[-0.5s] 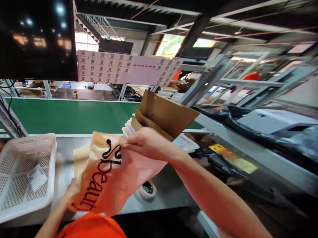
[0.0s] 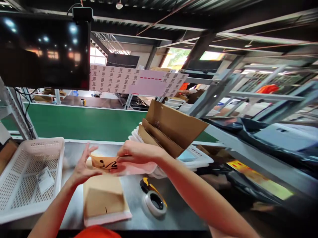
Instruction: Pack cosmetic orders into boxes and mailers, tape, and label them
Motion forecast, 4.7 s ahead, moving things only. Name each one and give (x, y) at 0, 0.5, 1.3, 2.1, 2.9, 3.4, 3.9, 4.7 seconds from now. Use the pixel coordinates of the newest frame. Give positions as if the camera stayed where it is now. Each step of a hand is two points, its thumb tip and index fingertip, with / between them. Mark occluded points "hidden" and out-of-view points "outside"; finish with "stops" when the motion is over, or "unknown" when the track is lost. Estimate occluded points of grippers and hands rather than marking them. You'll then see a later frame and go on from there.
tan padded mailer: (104, 197) (104, 197) (104, 197) (104, 197) (104, 197) (104, 197) (102, 189) (99, 179)
cream and white printed pouch: (117, 165) (108, 162) (100, 189) (101, 188) (102, 189) (115, 185) outside outside
left hand: (100, 171)/(91, 146) (96, 157)/(99, 157) unknown
right hand: (117, 159)/(124, 165) (126, 157)/(124, 161) (119, 206)/(114, 204) (117, 201)/(115, 203) (103, 206)/(102, 213) (111, 179)/(107, 167) (145, 196)/(142, 198) (119, 202)/(119, 202)

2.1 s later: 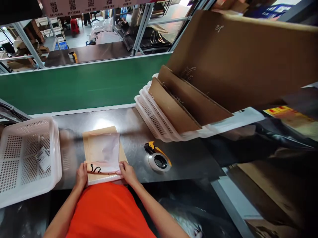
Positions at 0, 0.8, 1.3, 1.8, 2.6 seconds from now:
tan padded mailer: (103, 152) (103, 152) (103, 152) (106, 153) (102, 146)
cream and white printed pouch: (103, 156) (105, 157) (113, 166) (160, 208) (125, 197)
left hand: (86, 165)/(87, 170) (94, 158)/(94, 160) (101, 161)/(106, 162) (107, 176)/(108, 171) (103, 167)/(105, 166)
right hand: (121, 164)/(119, 165) (107, 170)/(106, 174) (105, 164)/(103, 147) (150, 166)/(147, 165) (122, 165)/(123, 164)

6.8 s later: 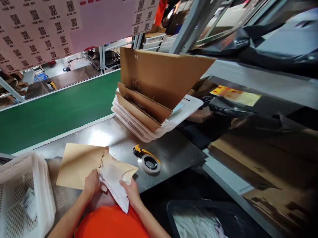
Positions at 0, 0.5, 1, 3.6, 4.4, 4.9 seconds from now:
tan padded mailer: (82, 166) (79, 164) (81, 173) (96, 168) (95, 171) (93, 173)
cream and white printed pouch: (116, 178) (114, 170) (117, 172) hidden hidden hidden
thin adhesive liner strip: hidden hidden hidden (121, 181) (94, 205) (110, 198)
left hand: (96, 177)/(96, 175) (93, 167)/(96, 164) (97, 168)/(96, 165) (111, 185)/(111, 173) (86, 202)/(85, 198) (79, 200)/(84, 201)
right hand: (122, 180)/(123, 176) (120, 168)/(117, 163) (122, 165)/(122, 166) unknown

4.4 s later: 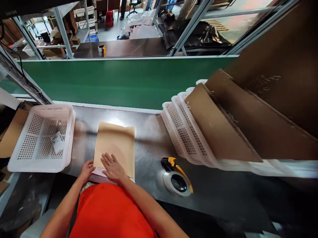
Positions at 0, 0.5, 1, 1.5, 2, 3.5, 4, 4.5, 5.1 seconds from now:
tan padded mailer: (115, 149) (113, 150) (112, 149) (113, 148) (113, 147) (115, 150) (111, 144) stops
white shipping label: (58, 142) (58, 142) (58, 142) (58, 142) (58, 142) (58, 142) (58, 145) (75, 155) (105, 172)
thin adhesive liner strip: (102, 173) (118, 178) (159, 226) hidden hidden hidden hidden hidden hidden
left hand: (97, 167)/(97, 163) (92, 162)/(95, 165) (94, 160)/(94, 159) (93, 176)/(102, 165) (91, 164)/(93, 165) (99, 178)/(102, 167) (97, 174)/(100, 161) (77, 167)/(85, 164) (103, 163)/(103, 162)
right hand: (104, 170)/(101, 159) (90, 172)/(90, 170) (163, 237)/outside (132, 193)/(131, 178) (127, 178)/(124, 175) (128, 178)/(126, 167) (54, 142)/(53, 135) unknown

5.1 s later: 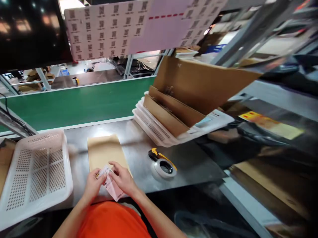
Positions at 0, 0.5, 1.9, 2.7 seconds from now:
white shipping label: (111, 183) (117, 192) (123, 189) (109, 172)
left hand: (107, 173)/(107, 174) (111, 172)/(111, 174) (90, 191)/(90, 194) (113, 199)/(113, 198)
right hand: (109, 173)/(106, 163) (111, 174)/(109, 174) (133, 178)/(132, 180) (114, 167)/(111, 163)

